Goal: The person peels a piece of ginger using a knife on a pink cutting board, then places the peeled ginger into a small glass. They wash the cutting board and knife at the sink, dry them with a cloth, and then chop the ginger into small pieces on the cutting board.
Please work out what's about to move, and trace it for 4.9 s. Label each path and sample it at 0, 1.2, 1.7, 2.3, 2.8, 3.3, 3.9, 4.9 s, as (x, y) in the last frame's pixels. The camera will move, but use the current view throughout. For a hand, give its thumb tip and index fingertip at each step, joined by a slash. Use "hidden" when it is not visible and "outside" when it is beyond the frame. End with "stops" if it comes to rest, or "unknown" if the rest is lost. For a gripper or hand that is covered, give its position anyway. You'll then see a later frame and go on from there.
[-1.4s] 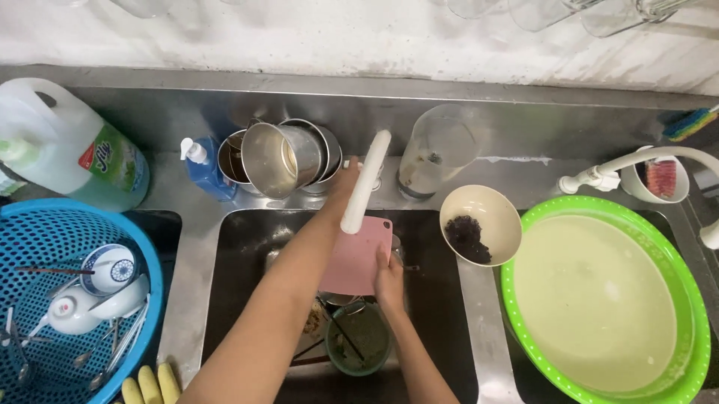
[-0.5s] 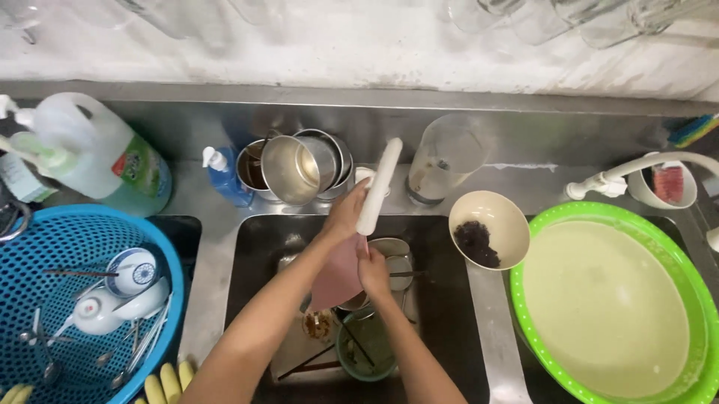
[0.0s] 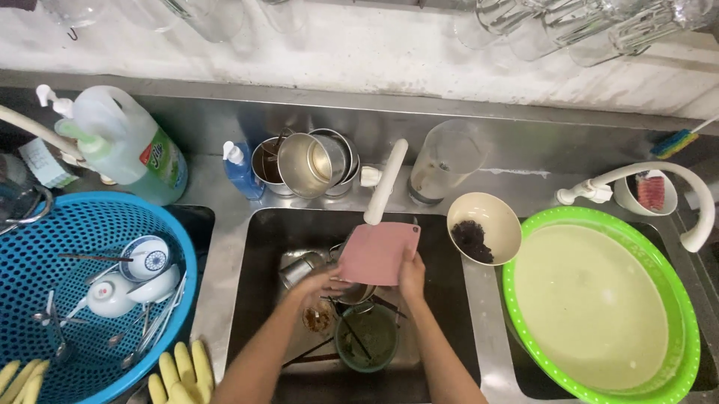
pink cutting board: (379, 254) (288, 310) (343, 301) (411, 300) (402, 298) (397, 288) (340, 289) (417, 349)
small knife with pink handle: hidden (352, 242) (394, 269) (431, 282) (427, 282) (425, 278) (421, 266) outside
left hand: (343, 264)/(342, 276) (274, 307)/(274, 316) (309, 291)/(309, 296) (352, 203)/(360, 184) (371, 180)/(370, 182) (379, 192)/(375, 190) (315, 284)/(316, 286) (400, 323)/(384, 334)
right hand: (403, 245)/(402, 249) (358, 248)/(354, 250) (377, 273)/(388, 283) (415, 294)/(446, 302) (411, 290)/(442, 299) (406, 284)/(435, 299) (409, 267)/(404, 279) outside

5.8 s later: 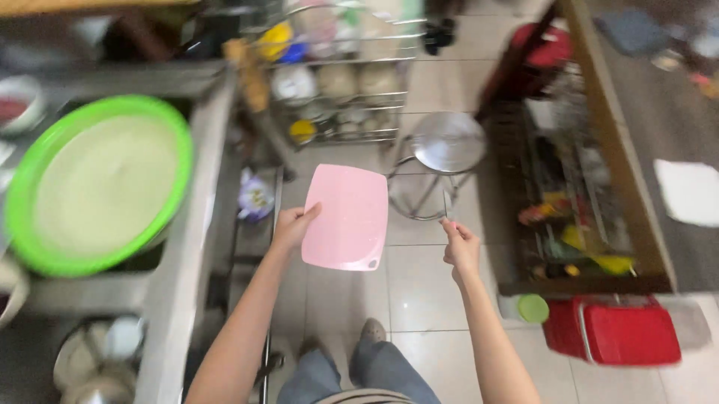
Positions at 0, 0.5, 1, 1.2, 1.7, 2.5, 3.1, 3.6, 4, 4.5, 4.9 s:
pink cutting board: (346, 218) (489, 176) (609, 187) (656, 208) (706, 240) (665, 153) (638, 152) (698, 123) outside outside outside
small knife with pink handle: (448, 213) (587, 209) (693, 211) outside outside outside outside outside outside outside outside
white cloth: (689, 192) (689, 192) (689, 192) (689, 192) (693, 196) (671, 135) outside outside (716, 109) (708, 97) (711, 82)
left hand: (320, 209)/(318, 220) (479, 150)/(472, 163) (603, 161)/(590, 168) (659, 178)/(644, 184) (711, 204)/(715, 204) outside outside outside outside outside outside
right hand: (444, 222)/(439, 227) (577, 211)/(571, 219) (677, 205)/(652, 203) outside/(696, 227) outside outside/(710, 172) (700, 169)/(686, 170) outside outside outside outside

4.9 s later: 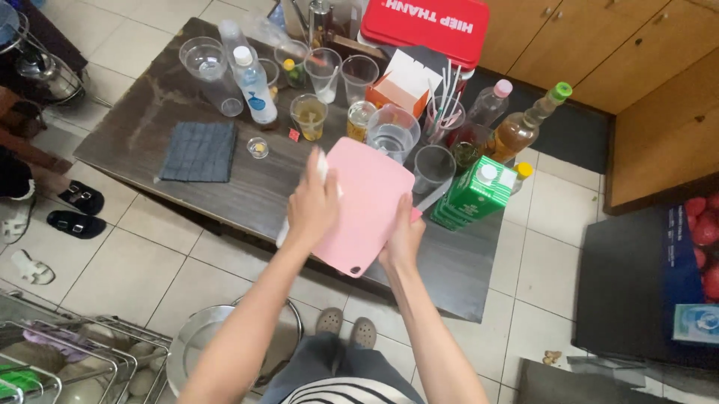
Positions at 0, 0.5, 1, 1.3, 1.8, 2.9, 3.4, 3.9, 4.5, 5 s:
pink cutting board: (359, 206) (350, 236) (370, 189) (356, 165) (376, 184) (317, 201) stops
small knife with pink handle: (425, 205) (398, 183) (433, 177) (433, 185) (445, 189) (431, 228) (373, 203) (381, 211) (396, 207) (386, 221)
white cloth: (306, 202) (289, 208) (333, 157) (362, 202) (317, 163) (235, 195) (365, 228) (378, 229) (381, 206) (366, 187)
left hand: (337, 175)/(324, 156) (346, 180)/(333, 190) (330, 173)/(336, 162) (402, 238)/(412, 206) (327, 160)/(314, 141) (276, 169)/(264, 170) (375, 227)/(369, 209) (391, 220)/(378, 214) (402, 206)/(380, 182) (379, 176)/(357, 167)
right hand: (408, 192)/(394, 205) (394, 181)/(374, 199) (416, 174)/(401, 181) (415, 177)/(391, 173) (432, 186)/(404, 183) (409, 228)/(401, 229) (351, 230)/(365, 220) (369, 248)/(370, 246) (377, 229)/(382, 220) (375, 247)/(375, 240)

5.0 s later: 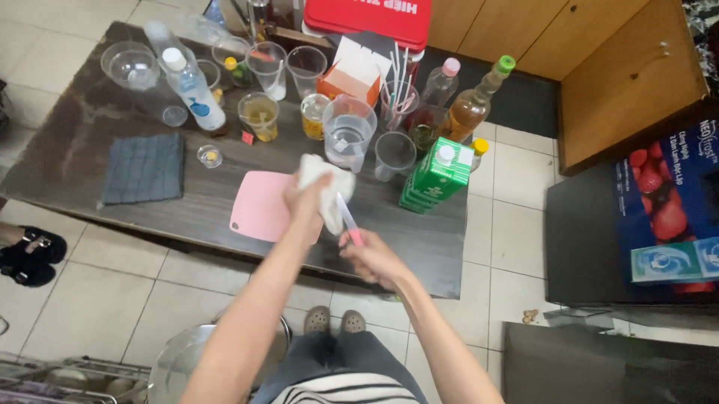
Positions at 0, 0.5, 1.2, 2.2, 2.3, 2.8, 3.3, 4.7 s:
small knife with pink handle: (349, 221) (363, 192) (379, 217) (402, 210) (401, 212) (428, 219) (375, 204) (391, 249)
white cloth: (327, 187) (362, 204) (345, 195) (368, 238) (366, 236) (379, 234) (365, 229) (354, 244)
left hand: (337, 175)/(314, 169) (376, 201)/(364, 194) (336, 164)/(343, 172) (342, 198)/(373, 200) (335, 195)/(373, 201) (361, 208)/(360, 204) (354, 235)/(345, 231) (347, 238)/(355, 237)
right hand: (342, 249)/(341, 242) (348, 206)/(353, 219) (375, 220)/(365, 229) (373, 234)/(390, 223) (380, 232)/(396, 240) (408, 233)/(419, 233) (362, 206)/(367, 191) (391, 251)/(393, 250)

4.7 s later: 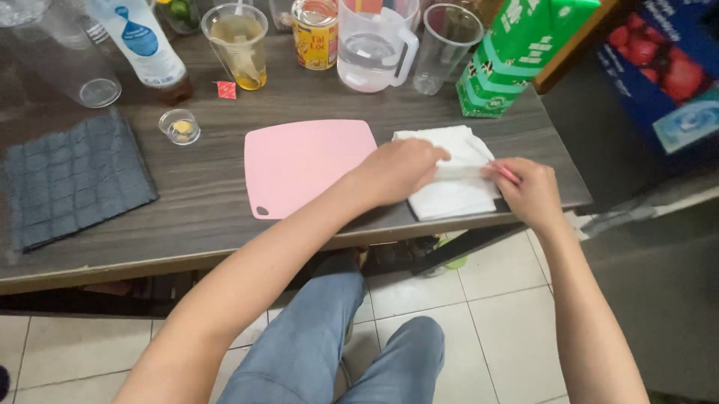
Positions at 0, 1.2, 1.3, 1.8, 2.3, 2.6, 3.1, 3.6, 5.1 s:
small knife with pink handle: (485, 169) (473, 116) (460, 127) (349, 130) (341, 139) (342, 139) (345, 143) (347, 141) (302, 153)
piece of peeled ginger: (182, 127) (182, 127) (182, 127) (182, 127) (182, 127) hidden hidden hidden (290, 152)
left hand: (433, 168)/(439, 165) (404, 140)/(406, 118) (395, 141)/(399, 120) (188, 149)/(159, 103) (188, 116)/(183, 119) (195, 131)/(188, 129) (200, 118)/(186, 106) (194, 126)/(189, 114) (293, 156)/(293, 147)
right hand: (488, 172)/(489, 169) (472, 126)/(463, 106) (455, 129)/(442, 113) (357, 147)/(359, 136) (345, 151)/(356, 151) (348, 147)/(357, 151) (348, 149)/(357, 152) (351, 147)/(359, 150) (324, 183)/(312, 158)

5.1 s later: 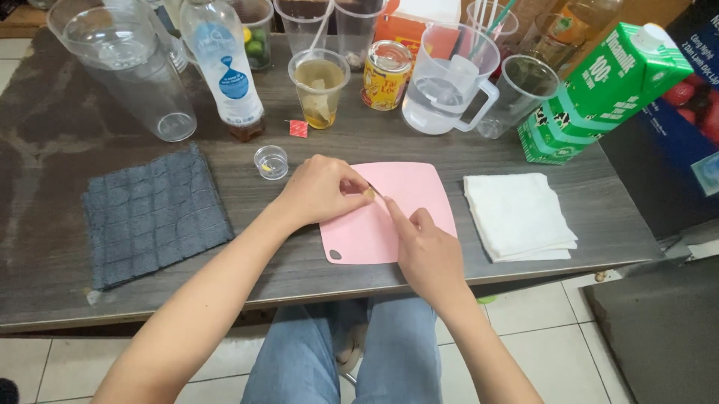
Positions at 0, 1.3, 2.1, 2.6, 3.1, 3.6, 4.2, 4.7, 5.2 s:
small knife with pink handle: (381, 196) (383, 207) (385, 206) (381, 208) (382, 205) (387, 208) (396, 201) (381, 203) (405, 202)
right hand: (403, 228)/(390, 202) (414, 242)/(393, 213) (414, 246)/(394, 213) (416, 251)/(391, 215) (416, 241)/(391, 210) (418, 244)/(393, 214) (422, 231)/(404, 205) (415, 242)/(390, 211) (433, 228)/(413, 204)

